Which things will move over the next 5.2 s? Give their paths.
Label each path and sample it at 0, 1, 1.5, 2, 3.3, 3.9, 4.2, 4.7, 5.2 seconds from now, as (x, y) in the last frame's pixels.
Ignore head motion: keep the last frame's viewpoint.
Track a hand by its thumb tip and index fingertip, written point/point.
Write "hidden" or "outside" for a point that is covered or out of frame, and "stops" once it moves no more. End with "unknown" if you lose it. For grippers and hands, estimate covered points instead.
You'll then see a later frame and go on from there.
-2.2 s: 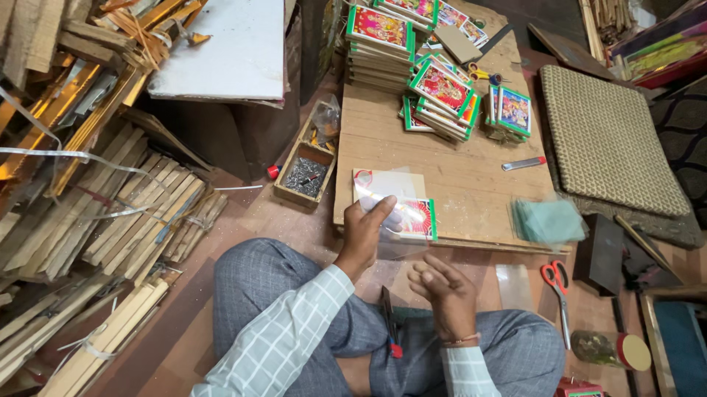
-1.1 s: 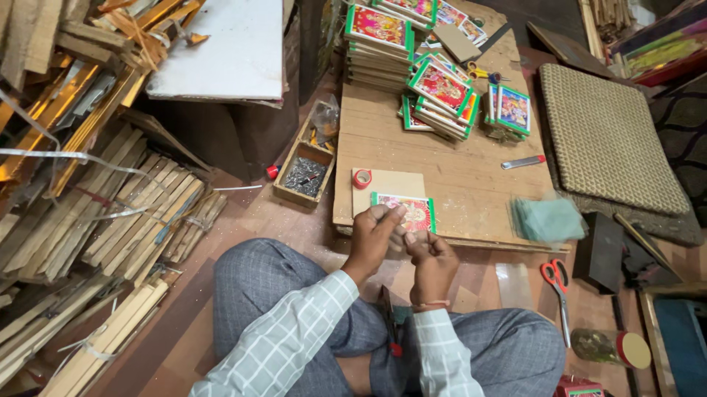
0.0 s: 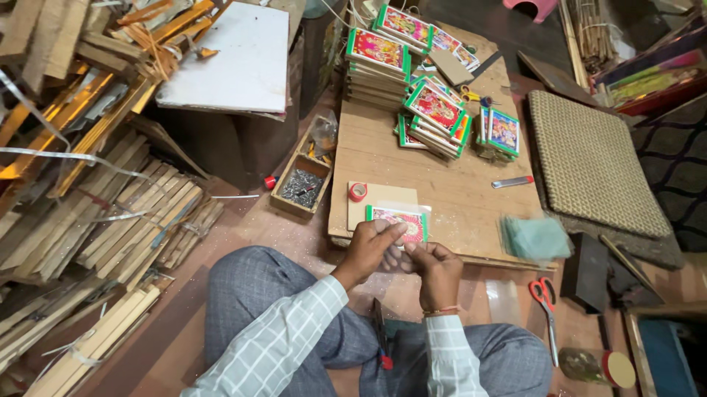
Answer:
clear plastic sheet: (402, 235) (399, 244) (404, 239) (404, 241) (384, 230) (402, 234) (399, 227) (388, 243) (388, 239)
left hand: (402, 226)/(400, 243) (412, 239)/(400, 256) (405, 234)/(405, 247) (402, 233)/(401, 246) (372, 201)/(396, 225) (408, 250)/(408, 244) (406, 251)/(408, 243) (402, 228)/(405, 243) (372, 205)/(373, 197)
right hand: (413, 244)/(412, 248) (427, 230)/(420, 249) (419, 239)/(416, 244) (417, 250)/(411, 246) (419, 273)/(441, 243) (408, 212)/(410, 217) (398, 230)/(408, 220) (447, 207)/(439, 209) (413, 264)/(412, 247)

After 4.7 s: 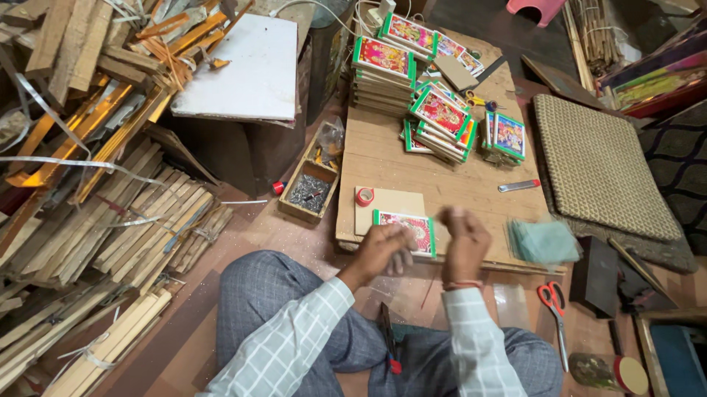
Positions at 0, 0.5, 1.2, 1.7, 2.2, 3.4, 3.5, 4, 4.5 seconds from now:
clear plastic sheet: (395, 247) (395, 243) hidden hidden hidden hidden hidden (386, 257) (379, 249)
left hand: (410, 232)/(412, 247) (379, 209)/(379, 201) (392, 226)/(422, 226) (381, 218)/(411, 213) (379, 211)/(413, 212) (376, 221)/(406, 219) (372, 217)/(405, 219) (357, 198)/(402, 203) (364, 206)/(391, 200)
right hand: (454, 211)/(446, 213) (420, 268)/(419, 251) (393, 210)/(426, 177) (386, 207)/(421, 172) (381, 220)/(402, 183) (379, 214)/(420, 178) (372, 212)/(412, 172) (418, 295)/(407, 287) (342, 299)/(375, 248)

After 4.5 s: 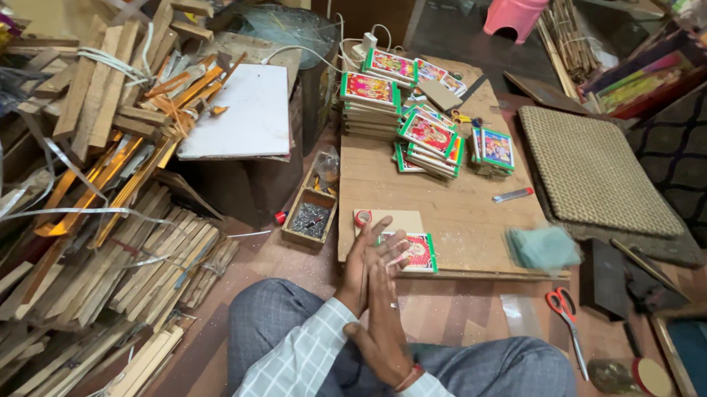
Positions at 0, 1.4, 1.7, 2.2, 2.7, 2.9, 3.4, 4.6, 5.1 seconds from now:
clear plastic sheet: (381, 268) hidden hidden hidden hidden hidden (372, 268) (401, 254) (402, 253)
left hand: (363, 228)/(389, 220) (373, 235)/(408, 231) (365, 225)/(398, 218) (362, 237)/(392, 225) (365, 240)/(391, 227) (345, 226)/(381, 217) (339, 218)/(384, 213) (378, 274)/(372, 259) (373, 272)/(377, 259)
right hand: (349, 321)/(376, 267) (372, 270)/(395, 238) (367, 248)/(392, 214) (359, 219)/(393, 182) (368, 214)/(403, 180) (353, 280)/(375, 232) (394, 330)/(407, 305) (429, 271)/(438, 264) (426, 275)/(428, 264)

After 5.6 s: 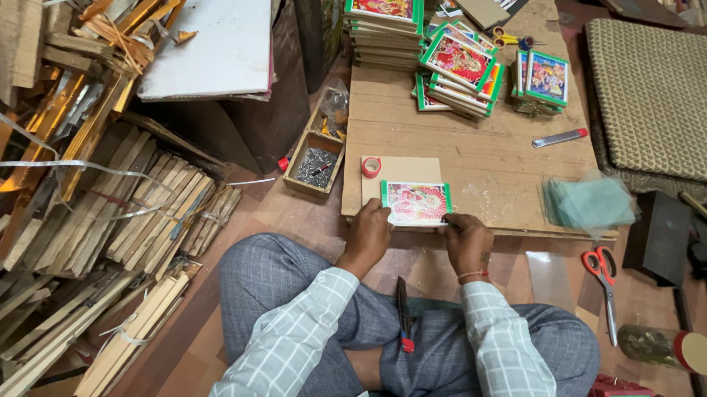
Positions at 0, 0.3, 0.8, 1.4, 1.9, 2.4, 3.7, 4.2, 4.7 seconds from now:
red tape roll: (370, 167) (370, 167) (370, 167) (370, 166) (413, 245) (410, 247) (368, 231) stops
left hand: (389, 222)/(389, 218) (389, 224)/(388, 218) (386, 222)/(389, 210) (368, 175)/(372, 164) (402, 252)/(406, 244) (409, 259)/(404, 252) (382, 234)/(374, 232) (383, 233)/(377, 234) (385, 235)/(380, 235)
right hand: (442, 228)/(448, 216) (442, 226)/(447, 214) (441, 227)/(447, 214) (490, 233)/(508, 222) (439, 245)/(420, 240) (430, 248)/(426, 245) (454, 236)/(456, 239) stops

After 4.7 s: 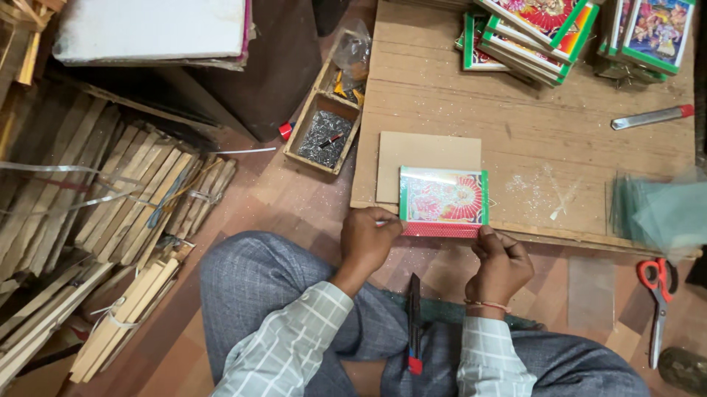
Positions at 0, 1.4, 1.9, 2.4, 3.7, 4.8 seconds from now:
green-edged red deity picture: (443, 197) (443, 197) (443, 197) (441, 201) (450, 218) (444, 179)
red tape roll: (386, 224) (393, 230) (400, 230) hidden (449, 266) (499, 196)
left hand: (402, 223)/(396, 222) (404, 225)/(403, 229) (408, 219)/(406, 224) (410, 221)/(405, 226) (435, 215)/(422, 187) (430, 148)/(427, 152)
right hand: (489, 228)/(491, 235) (489, 223)/(491, 228) (431, 249)/(430, 225) (487, 237)/(483, 215) (465, 239)/(465, 235) (490, 180)/(491, 179)

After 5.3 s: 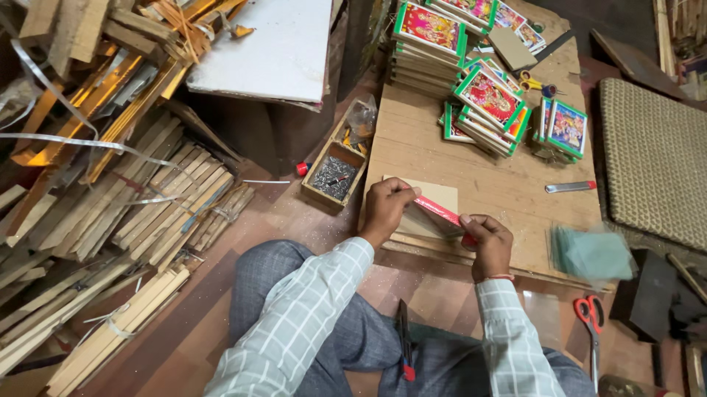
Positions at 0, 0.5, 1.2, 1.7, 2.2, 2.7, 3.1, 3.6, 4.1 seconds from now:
green-edged red deity picture: (435, 217) (435, 214) (420, 209) (423, 212) (441, 221) (396, 205) (397, 203) (430, 212) (427, 207)
left hand: (418, 191)/(412, 199) (417, 187)/(410, 196) (415, 187)/(413, 189) (410, 201)/(418, 201) (406, 201)/(422, 189) (453, 234)/(456, 227) (453, 231)/(454, 225) (396, 194)/(401, 185) (413, 199)/(401, 177)
right hand: (465, 218)/(466, 222) (466, 218)/(477, 209) (434, 211)/(430, 199) (428, 210)/(427, 201) (474, 224)/(483, 215) (470, 232)/(463, 227) (462, 229)/(467, 220) (466, 221)/(481, 207) (453, 219)/(453, 213)

